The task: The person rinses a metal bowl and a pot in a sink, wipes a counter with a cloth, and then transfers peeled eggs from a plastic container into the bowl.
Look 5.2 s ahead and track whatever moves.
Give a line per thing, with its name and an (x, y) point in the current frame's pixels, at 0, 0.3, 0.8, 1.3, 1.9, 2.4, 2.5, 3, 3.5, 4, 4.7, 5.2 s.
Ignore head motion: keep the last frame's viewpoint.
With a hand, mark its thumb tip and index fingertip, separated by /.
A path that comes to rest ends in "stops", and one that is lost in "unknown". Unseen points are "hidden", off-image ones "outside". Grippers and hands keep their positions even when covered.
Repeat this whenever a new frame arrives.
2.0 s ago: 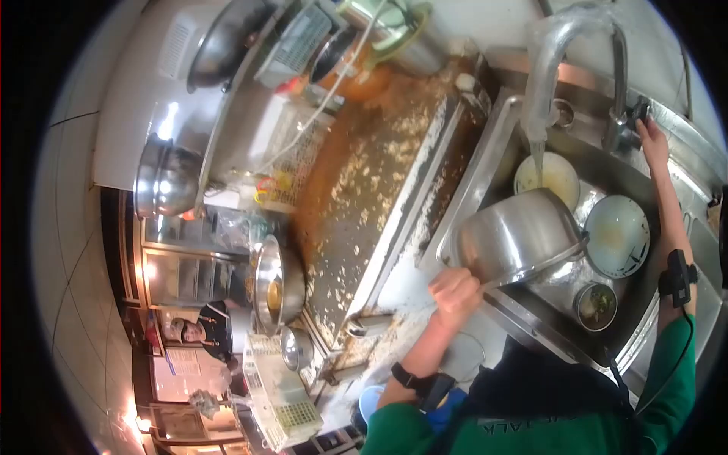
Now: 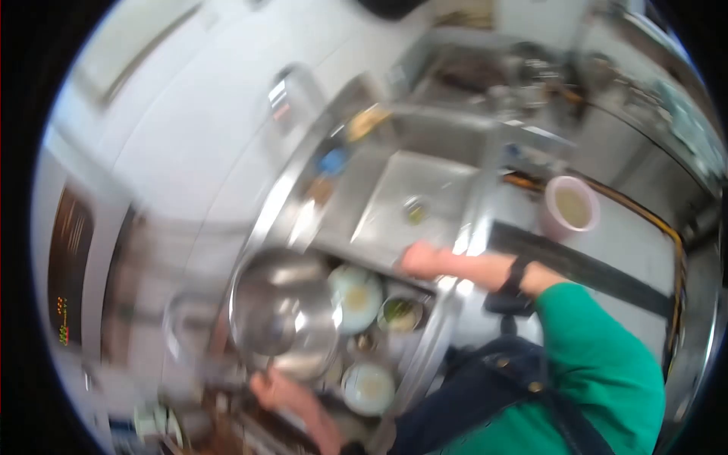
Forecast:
large metal bowl: (284, 313) (360, 228) (616, 221) (656, 384) (647, 405) (660, 423) (659, 424) (653, 439) hidden hidden hidden hidden
left hand: (272, 368)/(266, 369) (340, 301)/(323, 293) (597, 176)/(596, 182) unknown
right hand: (395, 270)/(391, 267) (467, 236)/(456, 243) (635, 260)/(629, 262) (651, 375)/(647, 379) (651, 390)/(647, 391) (666, 410)/(663, 411) (665, 411)/(663, 412) (663, 420)/(659, 421) unknown

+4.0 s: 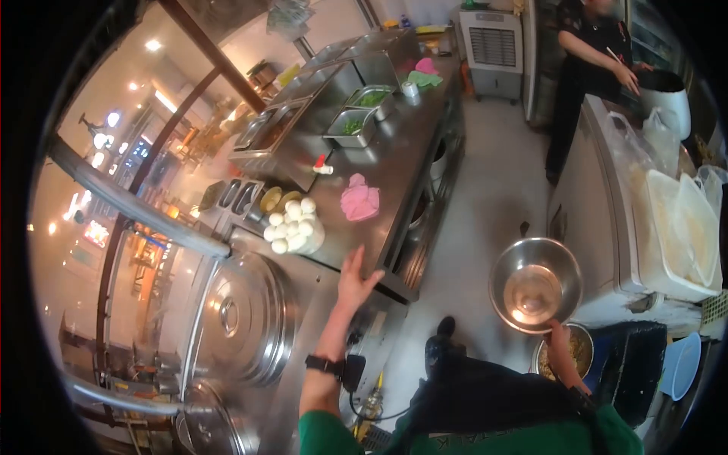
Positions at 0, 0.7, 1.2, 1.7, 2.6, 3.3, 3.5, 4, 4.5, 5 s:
large metal bowl: (536, 286) (519, 249) (505, 229) (454, 213) (368, 189) (359, 184) stops
pink cloth: (359, 200) (392, 135) (388, 177) (359, 234) (306, 343) stops
left hand: (380, 275)/(360, 247) (399, 137)/(398, 128) (396, 181)/(394, 174) unknown
right hand: (550, 320)/(547, 325) (526, 290)/(524, 294) (513, 266)/(512, 269) unknown

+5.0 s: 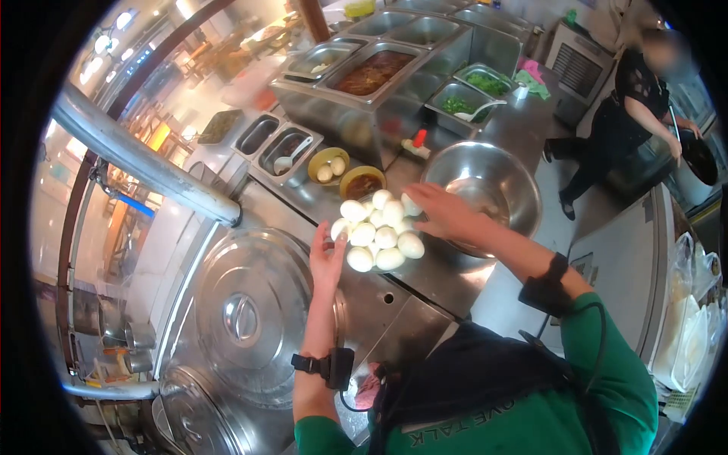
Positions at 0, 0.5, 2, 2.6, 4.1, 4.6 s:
peeled egg: (340, 231) (318, 235) hidden hidden hidden hidden
peeled egg: hidden hidden (476, 229) (495, 230) hidden hidden
left hand: (340, 236)/(325, 224) (314, 229)/(317, 222) (446, 204)/(455, 186) (344, 207)/(340, 194) (356, 237)/(353, 227) (373, 243)/(364, 225)
right hand: (418, 224)/(406, 189) (416, 206)/(403, 176) (476, 230)/(472, 208) (425, 242)/(419, 218) (393, 239)/(380, 231) (407, 240)/(398, 223)

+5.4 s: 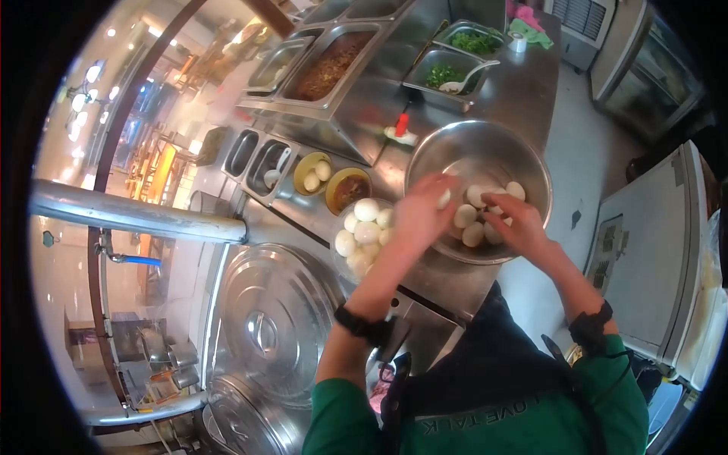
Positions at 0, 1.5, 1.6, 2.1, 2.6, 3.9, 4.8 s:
clear plastic container: (369, 241) (380, 186) (404, 162) (465, 145) (462, 134) (436, 122) (306, 256)
pile of peeled eggs: (366, 235) (382, 184) (405, 164) (466, 151) (464, 150) (468, 193) (468, 193)
left hand: (446, 201)/(449, 181) (329, 196)/(337, 187) (351, 174)/(355, 160) (424, 152)/(423, 132) (423, 158)/(421, 129) (421, 162)/(374, 120) (276, 301)/(280, 274)
right hand: (489, 217)/(485, 198) (429, 158)/(423, 157) (457, 140)/(449, 137) (514, 137)/(511, 130) (512, 136)/(512, 127) (506, 126)/(502, 118) (489, 186)/(480, 161)

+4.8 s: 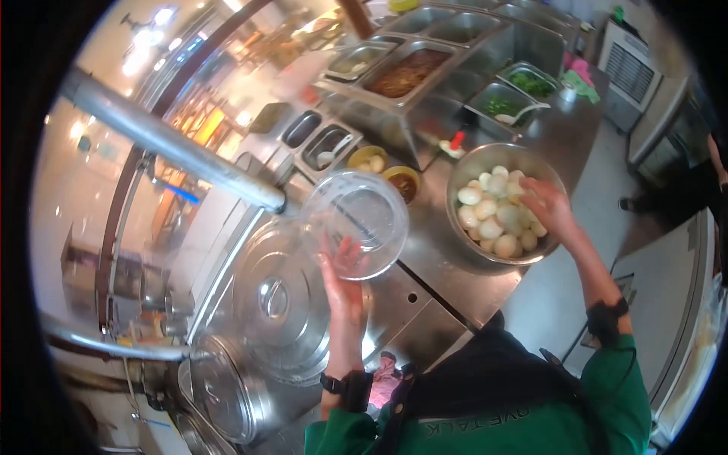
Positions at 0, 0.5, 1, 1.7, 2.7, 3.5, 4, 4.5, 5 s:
clear plastic container: (354, 225) (314, 275) (283, 323) (264, 350) (265, 338) (305, 325) outside outside outside
pink cloth: (384, 381) (384, 381) (382, 383) (407, 266) (349, 207) (397, 250) stops
left hand: (317, 254)/(324, 235) (291, 302)/(305, 279) (268, 348)/(280, 326) (256, 377)/(265, 354) (254, 369)/(266, 350) (289, 351)/(294, 330) outside/(330, 440) outside outside
right hand: (524, 203)/(521, 181) (447, 301)/(439, 282) (390, 384)/(365, 373) (411, 287)/(415, 263) (348, 214)/(345, 198) (382, 330)/(377, 299) (388, 389)/(378, 379) outside outside

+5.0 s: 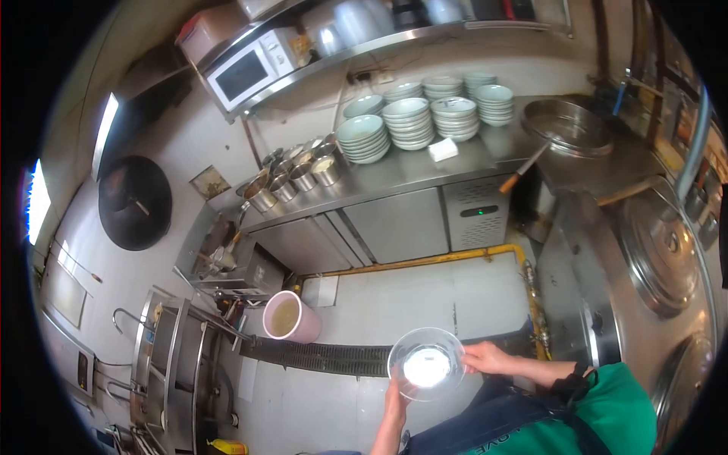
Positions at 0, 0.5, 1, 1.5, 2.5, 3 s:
clear plastic container: (428, 364) (350, 109) (310, 44) (309, 50) hidden hidden
left hand: (390, 375)/(396, 367) (374, 322)/(382, 328) (347, 267)/(355, 273) (340, 243)/(346, 250) (427, 52)/(409, 78) (620, 98)/(594, 127)
right hand: (463, 355)/(457, 353) (377, 111)/(378, 119) (322, 38)/(322, 41) (326, 87)/(323, 85) (445, 365)/(447, 368) (458, 371)/(459, 376)

